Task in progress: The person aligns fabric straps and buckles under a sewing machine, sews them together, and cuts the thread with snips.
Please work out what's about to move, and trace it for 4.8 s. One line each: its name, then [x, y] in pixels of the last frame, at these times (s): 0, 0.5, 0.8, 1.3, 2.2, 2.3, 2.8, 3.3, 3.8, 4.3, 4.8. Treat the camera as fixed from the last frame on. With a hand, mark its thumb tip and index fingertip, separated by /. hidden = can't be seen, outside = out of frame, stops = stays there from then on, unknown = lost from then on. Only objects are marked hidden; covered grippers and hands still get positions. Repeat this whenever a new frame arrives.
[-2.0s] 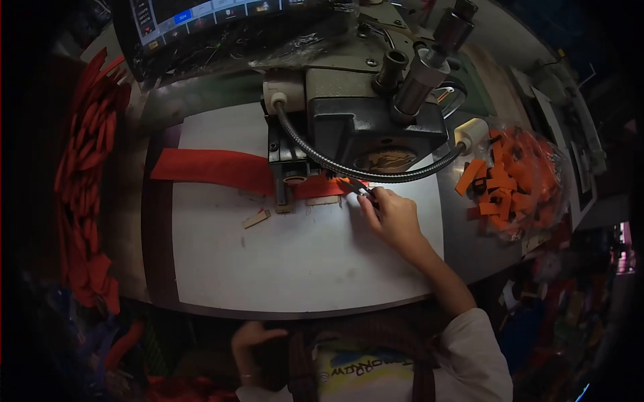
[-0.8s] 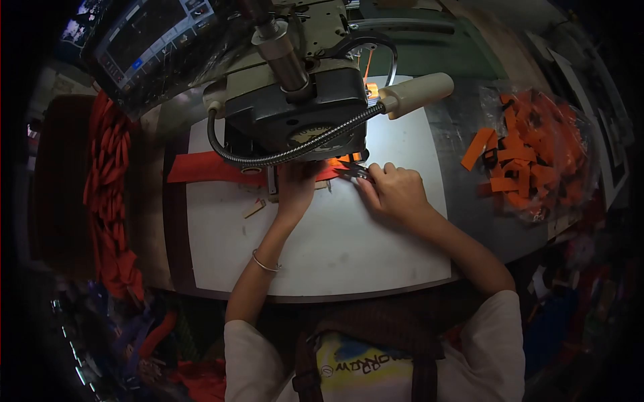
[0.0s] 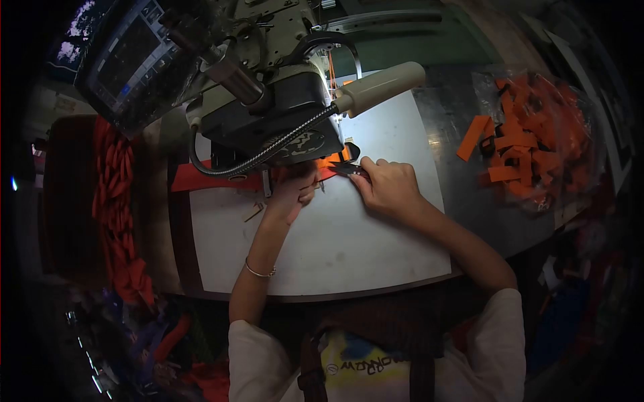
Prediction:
black thread snips: [348, 169] [350, 173] [354, 178] [348, 176] [344, 170] [347, 169] [344, 176] [339, 171] [362, 183] [433, 199] [438, 193]
wide red fabric strap: [250, 179] [249, 179] [252, 177] [250, 174] [251, 170] [251, 169] [252, 169] [251, 169] [250, 168] [260, 169] [260, 169]
left hand: [313, 171]/[314, 167] [310, 172]/[312, 173] [320, 164]/[315, 155] [316, 163]/[313, 155] [317, 164]/[315, 158] [316, 164]/[314, 158] [320, 163]/[318, 159] [321, 163]/[321, 155] [308, 190]/[308, 183] [112, 112]/[117, 99] [117, 107]/[119, 99]
right hand: [357, 176]/[370, 173] [358, 178]/[371, 175] [361, 186]/[377, 188] [351, 185]/[369, 188] [346, 178]/[361, 181] [348, 177]/[362, 180] [346, 185]/[360, 190] [344, 180]/[357, 187] [365, 195]/[381, 196] [434, 212]/[438, 209] [436, 205]/[440, 202]

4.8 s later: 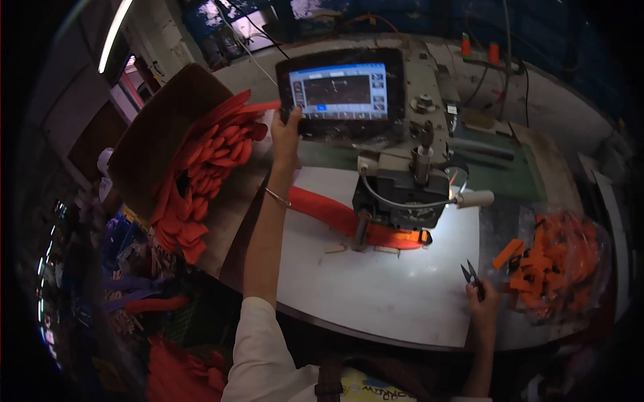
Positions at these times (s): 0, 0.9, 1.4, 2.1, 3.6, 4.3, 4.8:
black thread snips: [473, 280] [476, 283] [475, 281] [457, 227] [448, 244] stops
wide red fabric strap: [347, 220] [347, 220] [347, 220] [365, 230] [345, 230] [344, 223] [342, 225]
orange webbing with black buckle: [415, 236] [415, 236] [415, 236] [435, 237] [425, 227] [422, 223] [420, 224]
left hand: [297, 110]/[294, 104] [290, 107]/[292, 106] [291, 106]/[291, 105] [437, 260]/[440, 251] [432, 235]/[436, 229] stops
right hand: [469, 288]/[472, 287] [470, 292]/[474, 289] [470, 289]/[474, 285] [458, 231]/[454, 242] [449, 251]/[452, 254] [452, 257]/[455, 259] [449, 250]/[453, 253]

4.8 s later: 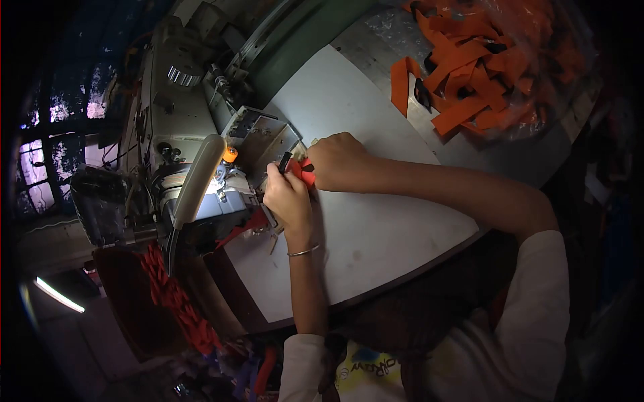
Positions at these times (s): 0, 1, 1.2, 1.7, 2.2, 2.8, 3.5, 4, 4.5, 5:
black thread snips: [308, 168] [306, 167] [309, 166] [305, 166] [309, 167] [309, 163] [307, 164] [306, 166] [304, 167] [345, 133]
orange webbing with black buckle: [288, 163] [289, 170] [286, 171] [286, 171] [285, 171] [284, 172] [282, 174] [284, 174] [277, 179] [303, 170]
left hand: [285, 175]/[281, 169] [286, 178]/[283, 172] [286, 181]/[282, 174] [286, 177]/[283, 173] [284, 176]/[285, 174] [286, 173]/[286, 175] [280, 175]/[281, 175] [282, 176]/[284, 178] [281, 181]/[280, 179] [311, 189]/[299, 175]
right hand: [318, 173]/[327, 170] [319, 172]/[326, 171] [328, 173]/[336, 173] [324, 174]/[330, 175] [329, 174]/[336, 176] [331, 169]/[337, 169] [326, 165]/[331, 166] [329, 172]/[331, 172] [323, 173]/[328, 170] [343, 145]/[365, 143]

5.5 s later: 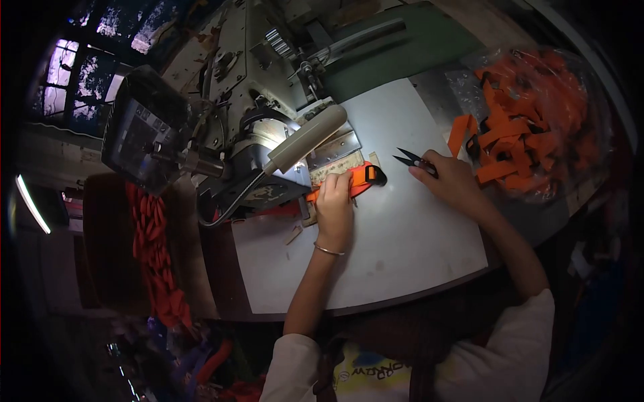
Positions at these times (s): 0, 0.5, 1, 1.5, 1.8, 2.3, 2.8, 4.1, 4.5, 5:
black thread snips: [417, 162] [415, 135] [218, 94] [230, 98] stops
wide red fabric strap: [288, 209] [282, 210] [279, 211] [284, 209] [284, 209] [284, 209] [284, 209] [275, 210] stops
orange webbing with black buckle: [361, 176] [362, 176] [345, 184] [344, 192] [350, 185] [352, 182] [357, 176] [348, 183] [354, 182] [347, 190]
left hand: [348, 184]/[348, 174] [349, 180]/[349, 173] [341, 190]/[339, 183] [337, 199]/[336, 191] [334, 204]/[333, 197] [341, 188]/[337, 186] [346, 180]/[345, 179] [356, 209]/[350, 186] [356, 211]/[351, 186] [353, 216]/[346, 192]
right hand: [413, 169]/[427, 172] [411, 142]/[423, 142] [223, 102]/[238, 89] [350, 196]/[351, 188] [361, 184]/[366, 180] [366, 182]/[369, 178] [366, 177]/[370, 166] [353, 174]/[352, 168] [374, 167]/[375, 174] [354, 181]/[353, 177]

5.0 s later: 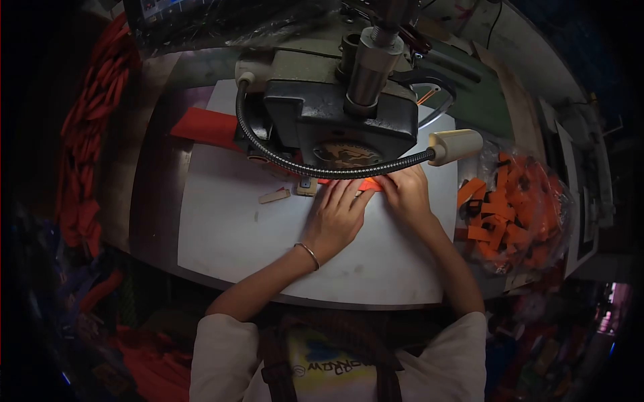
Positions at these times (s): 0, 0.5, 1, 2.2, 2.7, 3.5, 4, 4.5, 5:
wide red fabric strap: [282, 163] [283, 160] [281, 164] [282, 167] [281, 166] [287, 166] [299, 168] stops
orange webbing with black buckle: [369, 183] [358, 176] [358, 179] [359, 176] [379, 185] [384, 184] [383, 176] [367, 156] [368, 138]
left hand: [359, 210]/[370, 186] [361, 206]/[371, 186] [360, 209]/[367, 192] [363, 211]/[373, 183] [362, 210]/[375, 179] [361, 211]/[378, 184] [369, 188]/[384, 171] [360, 172]/[366, 162] [372, 158]/[369, 152]
right hand: [380, 179]/[382, 175] [381, 178]/[384, 175] [375, 172]/[375, 172] [380, 178]/[381, 176] [385, 168]/[381, 170] [399, 197]/[401, 197] [398, 195]/[402, 177] [396, 172]/[397, 166] [394, 176]/[393, 179]

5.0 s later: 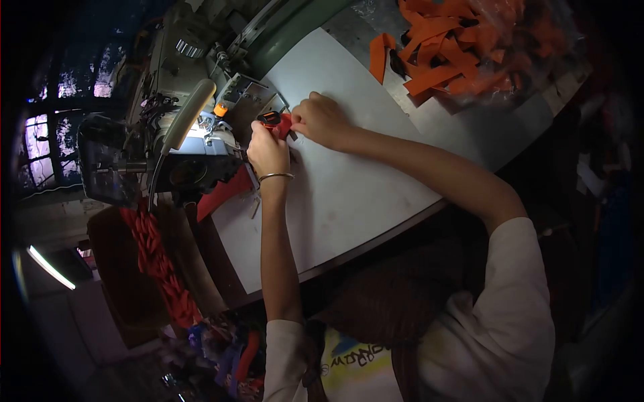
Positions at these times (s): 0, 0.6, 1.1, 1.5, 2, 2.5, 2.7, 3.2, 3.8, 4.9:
orange webbing with black buckle: [269, 120] [267, 119] [265, 119] [266, 120] [268, 120] [270, 121] [271, 121] [290, 150] [284, 153] [284, 153]
left hand: [273, 131]/[265, 131] [270, 131]/[263, 133] [270, 130]/[263, 133] [269, 130]/[263, 133] [270, 132]/[265, 135] [270, 133]/[264, 134] [270, 134]/[265, 135] [295, 172]/[288, 147] [239, 192]/[233, 182] [258, 193]/[252, 182]
right hand: [296, 125]/[300, 126] [287, 133]/[292, 135] [299, 155]/[304, 158] [287, 130]/[294, 133] [286, 132]/[293, 135] [281, 133]/[291, 136] [280, 133]/[289, 137] [325, 135]/[326, 134] [293, 128]/[295, 124] [302, 117]/[306, 119]

